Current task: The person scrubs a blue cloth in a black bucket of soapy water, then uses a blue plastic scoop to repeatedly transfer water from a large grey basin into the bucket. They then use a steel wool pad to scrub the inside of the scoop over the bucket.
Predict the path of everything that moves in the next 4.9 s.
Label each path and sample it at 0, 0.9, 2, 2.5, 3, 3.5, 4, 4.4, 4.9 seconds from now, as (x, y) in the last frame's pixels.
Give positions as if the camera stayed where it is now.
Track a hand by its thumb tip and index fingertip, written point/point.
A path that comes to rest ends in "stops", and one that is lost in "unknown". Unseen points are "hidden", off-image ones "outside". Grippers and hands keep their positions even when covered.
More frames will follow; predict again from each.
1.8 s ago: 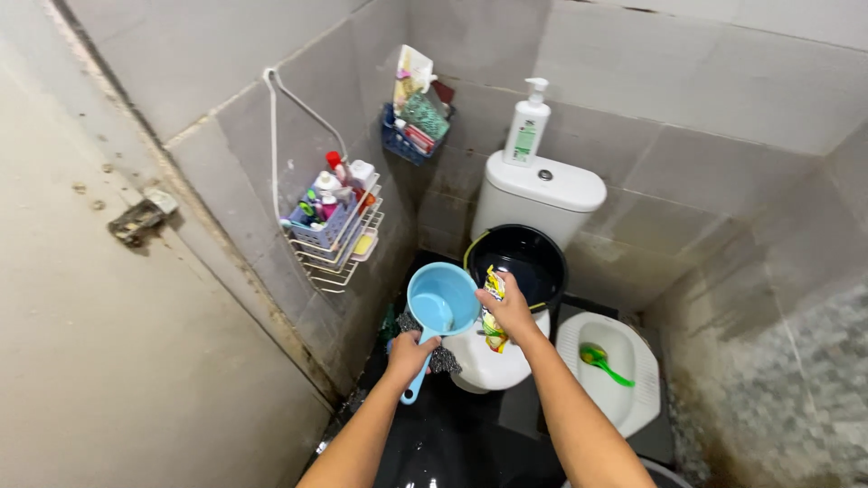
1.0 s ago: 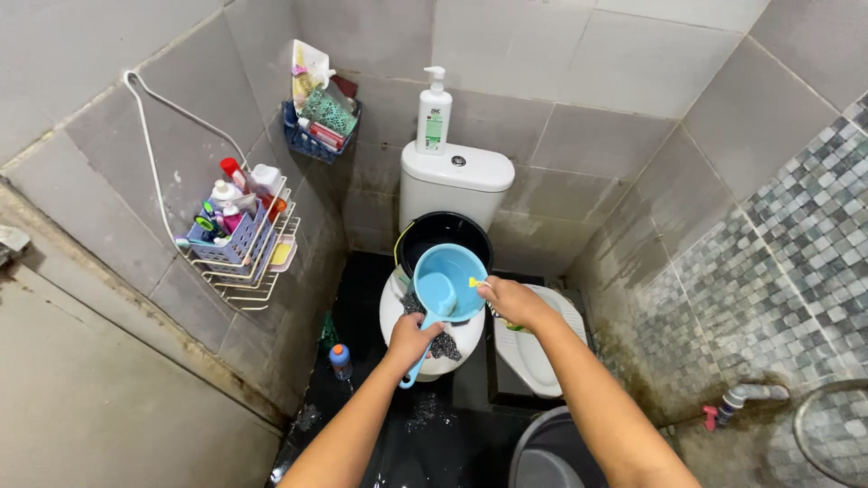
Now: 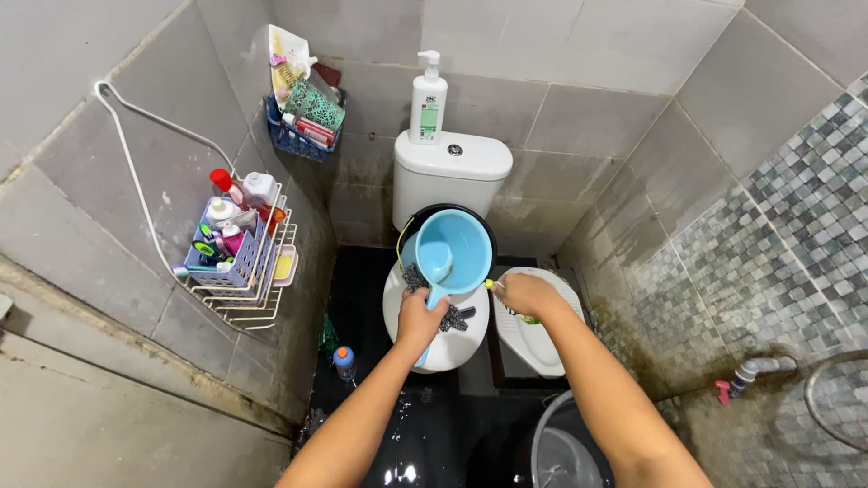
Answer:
light blue plastic scoop: (452, 255) (451, 257) (395, 316) (388, 325) (398, 320) (452, 296) (478, 261) (475, 268) (480, 259)
yellow soap sachet: (513, 304) (543, 292) (454, 330) (442, 326) (438, 308) stops
steel wool pad: (449, 314) (450, 310) (404, 361) (395, 370) (412, 365) (460, 349) (542, 328) (517, 283) (483, 298)
left hand: (448, 299)/(432, 298) (448, 294)/(431, 292) (399, 351)/(393, 356) (392, 360)/(387, 365) (406, 355)/(400, 361) (453, 340)/(447, 341) (478, 316)/(473, 312) (467, 321)/(467, 315) (466, 318)/(458, 318)
right hand: (494, 288)/(505, 293) (505, 300)/(502, 294) (456, 331)/(459, 337) (451, 341)/(457, 335) (433, 345)/(429, 339) (459, 351)/(453, 335) (544, 330)/(558, 317) (515, 309)/(531, 274) (496, 324)/(474, 290)

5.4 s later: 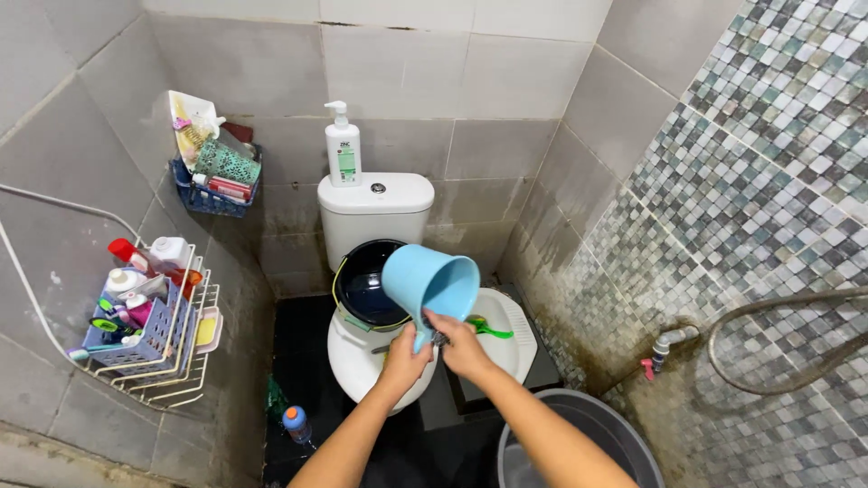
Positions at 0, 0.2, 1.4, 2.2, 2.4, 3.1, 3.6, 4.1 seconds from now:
light blue plastic scoop: (433, 286) (436, 291) (450, 298) (453, 296) (453, 308) (463, 312) (430, 304) (440, 305)
steel wool pad: (439, 335) (449, 328) (444, 337) (444, 328) (461, 331) (481, 332) (427, 346) (462, 303)
left hand: (433, 343)/(425, 333) (431, 351)/(423, 331) (440, 359)/(437, 344) (443, 354)/(438, 344) (439, 363)/(437, 350) (415, 335)/(399, 312) (420, 335)/(395, 304) (416, 327)/(409, 277)
right hand: (450, 341)/(427, 313) (463, 345)/(434, 318) (458, 349)/(437, 318) (466, 359)/(446, 325) (484, 353)/(463, 326) (482, 347)/(474, 337) (442, 358)/(427, 339) (474, 331)/(453, 306)

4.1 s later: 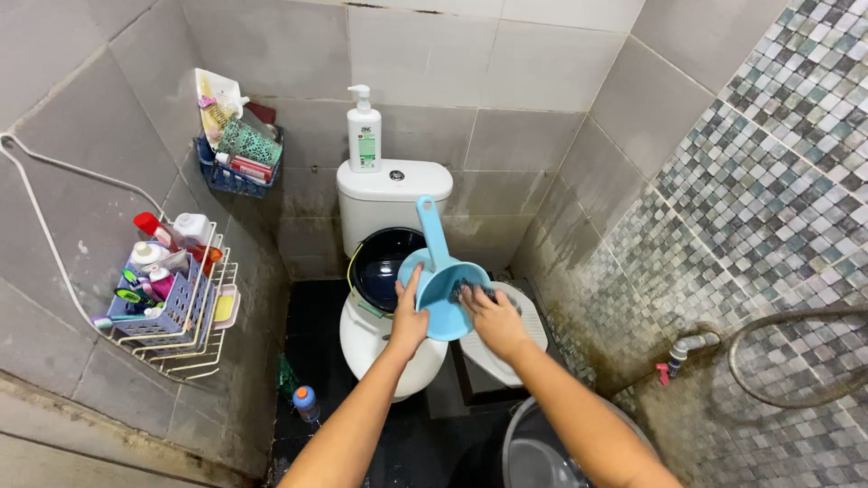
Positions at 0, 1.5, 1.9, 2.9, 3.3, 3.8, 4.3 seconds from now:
light blue plastic scoop: (449, 293) (442, 283) (432, 280) (448, 305) (456, 325) (468, 343) (464, 359)
steel wool pad: (471, 291) (463, 292) (439, 310) (489, 268) (464, 285) (464, 300) (446, 319)
left hand: (423, 314)/(419, 264) (429, 313)/(403, 269) (423, 313)/(394, 271) (425, 330)/(416, 286) (423, 330)/(438, 301) (435, 340)/(442, 332) (439, 348)/(443, 320)
right hand: (481, 320)/(461, 295) (483, 323)/(462, 294) (468, 337)/(448, 305) (495, 284)/(494, 257) (476, 305)/(467, 283) (459, 309)/(471, 290) (448, 326)/(445, 314)

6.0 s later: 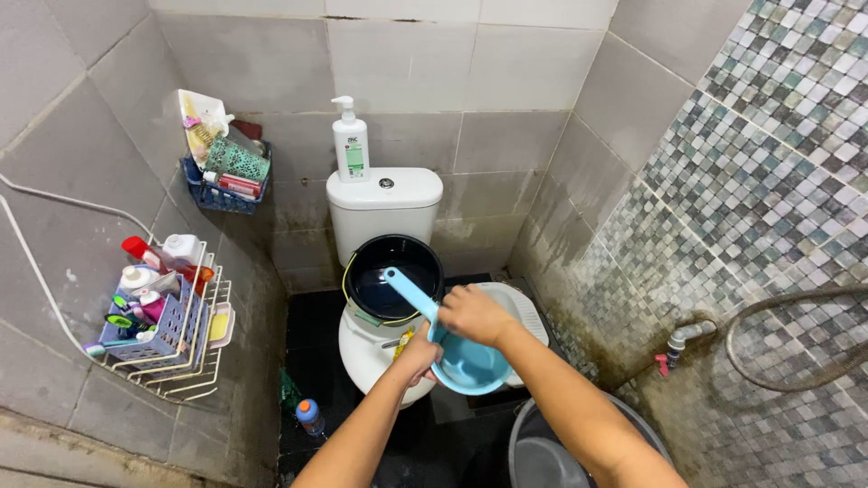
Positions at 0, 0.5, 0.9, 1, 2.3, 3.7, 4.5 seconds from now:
light blue plastic scoop: (469, 355) (468, 353) (462, 327) (460, 328) (498, 323) (460, 282) (473, 291)
steel wool pad: hidden hidden (466, 285) (464, 287) hidden (447, 304) (450, 300)
left hand: (441, 355)/(441, 318) (441, 354)/(439, 315) (438, 342)/(429, 302) (438, 342)/(429, 302) (451, 344)/(431, 317) (455, 339)/(445, 349) (461, 354)/(463, 349)
right hand: (451, 326)/(450, 317) (449, 322)/(446, 317) (462, 292)/(475, 285) (462, 292)/(474, 285) (493, 289)/(483, 280) (449, 314)/(440, 298) (452, 310)/(449, 298)

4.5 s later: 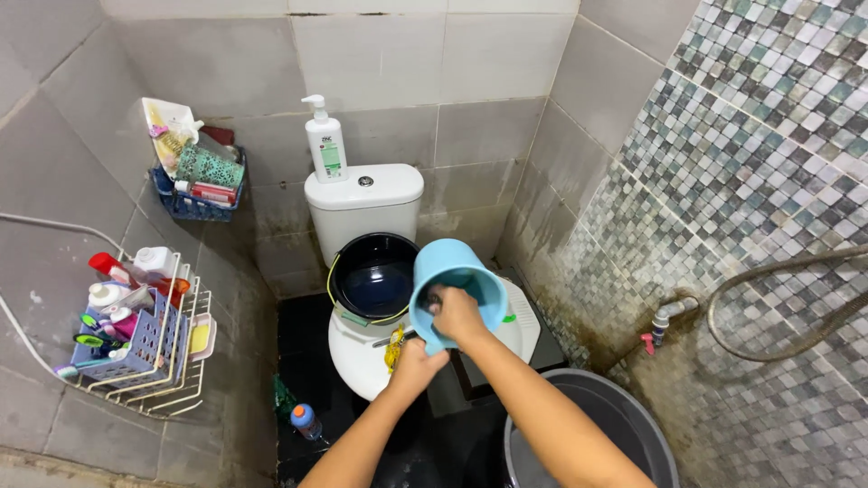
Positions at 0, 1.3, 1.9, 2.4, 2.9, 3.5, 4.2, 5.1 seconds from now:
light blue plastic scoop: (454, 289) (448, 307) (446, 309) (451, 327) (449, 324) (408, 286) (405, 215) (390, 174)
steel wool pad: (431, 300) (432, 328) (418, 311) (434, 331) (432, 326) (393, 294) (389, 229) (378, 194)
left hand: (446, 353)/(448, 348) (436, 358)/(434, 357) (432, 363)/(431, 360) (428, 376)/(424, 373) (427, 372)/(424, 362) (392, 336)/(388, 330) (392, 258)/(388, 253) (379, 212)/(377, 213)
right hand: (434, 309)/(431, 297) (446, 337)/(439, 331) (417, 313)/(419, 305) (440, 334)/(442, 330) (432, 331)/(428, 326) (403, 305)/(392, 286) (401, 238)/(389, 226) (389, 198)/(379, 193)

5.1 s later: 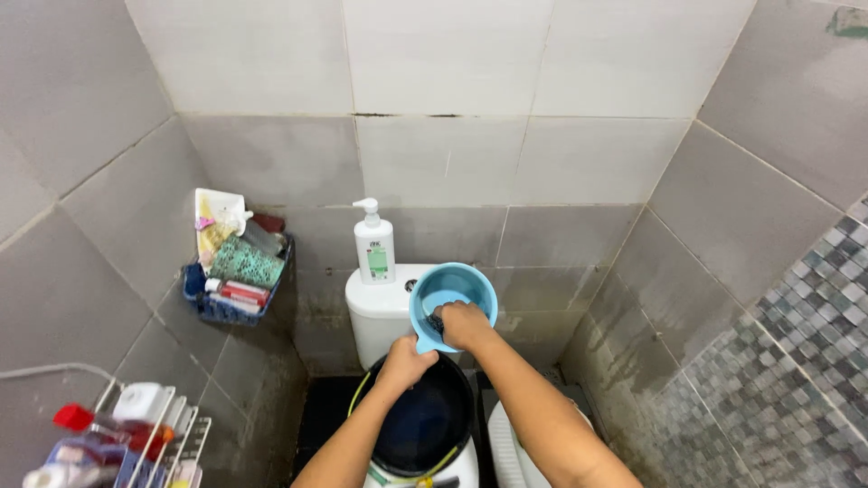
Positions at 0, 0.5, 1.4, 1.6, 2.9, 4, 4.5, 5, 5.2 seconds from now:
light blue plastic scoop: (453, 305) (437, 281) (437, 286) (441, 293) (454, 290) (444, 289) (447, 290) (451, 282) (450, 283)
steel wool pad: (435, 321) (422, 297) (426, 306) stops
left hand: (433, 354)/(431, 353) (416, 320)/(414, 324) (436, 322)/(428, 323) (426, 312)/(424, 317) (435, 305)/(436, 302) (431, 308)/(431, 306) (432, 308)/(434, 306) stops
right hand: (448, 330)/(437, 319) (433, 305)/(425, 297) (438, 310)/(430, 310) (437, 306)/(435, 303) (427, 302)/(424, 304) (426, 300)/(429, 304) (424, 295)/(423, 300) (437, 307)/(437, 306) (431, 304)/(433, 306)

